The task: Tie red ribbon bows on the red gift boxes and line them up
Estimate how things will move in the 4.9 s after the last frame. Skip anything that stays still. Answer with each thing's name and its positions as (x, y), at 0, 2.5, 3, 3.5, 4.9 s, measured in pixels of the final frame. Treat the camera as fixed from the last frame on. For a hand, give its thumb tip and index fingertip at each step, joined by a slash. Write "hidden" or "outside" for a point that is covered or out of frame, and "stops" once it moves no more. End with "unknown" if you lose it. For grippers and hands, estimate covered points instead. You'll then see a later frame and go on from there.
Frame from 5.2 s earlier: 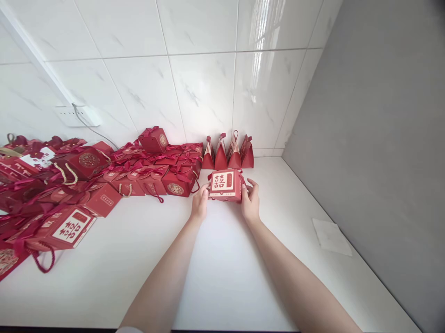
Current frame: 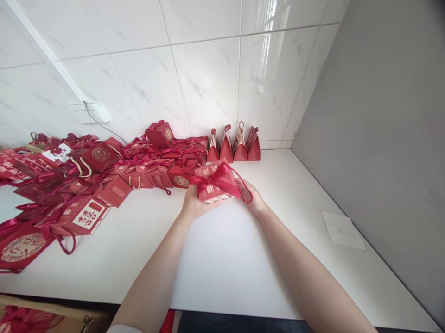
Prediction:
red double-happiness gift box with ribbon bow: (216, 182) outside (40, 331) (40, 331) hidden
red double-happiness gift box with ribbon bow: (82, 216) (82, 216) (82, 216) (82, 216) (206, 227)
left hand: (219, 199)/(209, 179) (57, 328)/(25, 325) unknown
right hand: (240, 180)/(231, 179) (237, 192)/(236, 195) (234, 192)/(233, 193) (231, 192)/(231, 193) (235, 188)/(233, 190)

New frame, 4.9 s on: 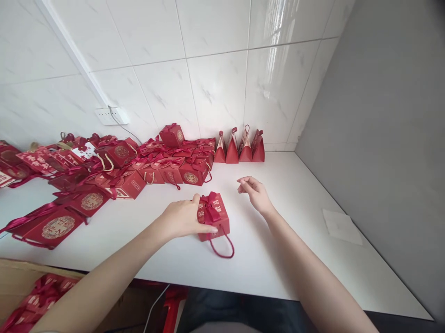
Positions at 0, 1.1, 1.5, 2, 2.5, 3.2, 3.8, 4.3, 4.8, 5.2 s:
red double-happiness gift box with ribbon bow: (213, 216) (213, 210) (219, 218) (219, 219) (223, 220) (221, 220) (228, 216) (227, 186) (229, 188) (232, 182)
left hand: (216, 231)/(204, 205) (213, 209)/(210, 199) (221, 210)/(218, 210) (219, 211)/(218, 208) (209, 216)/(209, 210) (220, 217)/(220, 214) (217, 239)/(222, 198) (228, 196)/(219, 168) (227, 198)/(219, 171) (225, 191)/(222, 172)
right hand: (240, 182)/(238, 184) (224, 203)/(226, 203) (226, 199)/(230, 209) (225, 193)/(219, 200) (234, 185)/(228, 196) (226, 202)/(233, 211) (239, 185)/(238, 193) (243, 188)/(239, 174) (240, 199)/(245, 171) (239, 195)/(241, 175)

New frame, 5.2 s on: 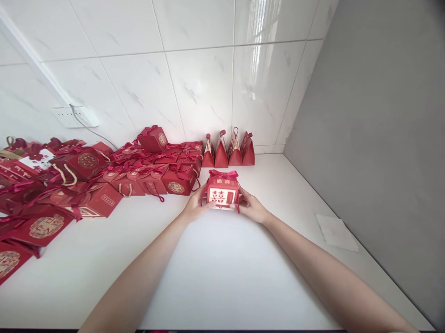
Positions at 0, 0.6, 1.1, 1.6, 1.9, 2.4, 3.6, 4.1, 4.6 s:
left hand: (216, 204)/(212, 181) (213, 199)/(208, 186) (191, 185)/(192, 194) (188, 184)/(189, 191) (207, 198)/(203, 182) (218, 201)/(217, 188) (214, 192)/(217, 185) (206, 189)/(212, 182) (208, 191)/(224, 188)
right hand: (232, 206)/(232, 183) (237, 197)/(235, 187) (254, 187)/(253, 184) (269, 179)/(270, 178) (248, 193)/(250, 179) (235, 206)/(233, 184) (238, 197)/(234, 182) (235, 208)/(237, 182) (233, 208)/(238, 184)

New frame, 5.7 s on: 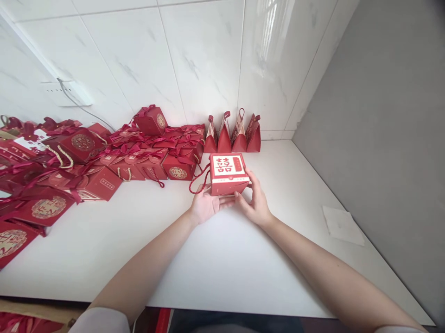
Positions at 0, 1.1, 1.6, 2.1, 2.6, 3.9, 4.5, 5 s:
red double-happiness gift box with ribbon bow: (228, 174) (232, 189) (231, 191) (230, 189) (230, 189) (225, 186) stops
left hand: (210, 180)/(231, 182) (224, 203)/(221, 181) (223, 209)/(223, 186) (223, 208)/(222, 185) (223, 208)/(222, 185) (215, 196)/(216, 186) (213, 196)/(215, 183) (213, 195)/(216, 182)
right hand: (238, 193)/(246, 168) (248, 183)/(246, 168) (241, 187)/(238, 180) (240, 187)/(237, 180) (241, 188)/(237, 181) (238, 193)/(239, 168) (234, 195)/(234, 172) (235, 192)/(238, 167)

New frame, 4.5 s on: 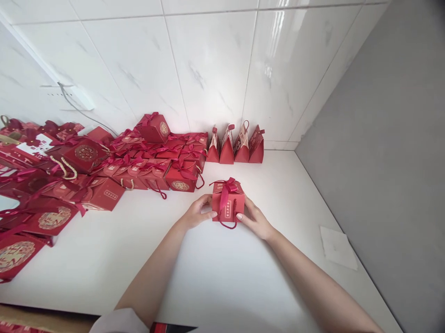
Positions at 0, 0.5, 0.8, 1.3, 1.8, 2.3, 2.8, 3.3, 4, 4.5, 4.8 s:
red double-happiness gift box with ribbon bow: (228, 201) (229, 201) (229, 200) (230, 200) (229, 200) (229, 200) (229, 200) (229, 200) (215, 184) (227, 192) (226, 195)
left hand: (217, 214)/(219, 198) (217, 213)/(220, 198) (217, 213)/(220, 198) (217, 213)/(220, 197) (217, 213)/(219, 198) (217, 213)/(220, 197) (217, 213)/(220, 197) (217, 213)/(219, 198) (198, 192)/(220, 193) (224, 213)/(220, 196) (219, 223)/(214, 215)
right hand: (237, 216)/(238, 190) (239, 213)/(242, 186) (239, 212)/(239, 188) (239, 212)/(240, 188) (238, 213)/(239, 188) (238, 213)/(239, 188) (239, 213)/(239, 187) (239, 213)/(240, 187) (242, 210)/(240, 191) (250, 198)/(248, 192) (251, 198)/(248, 189)

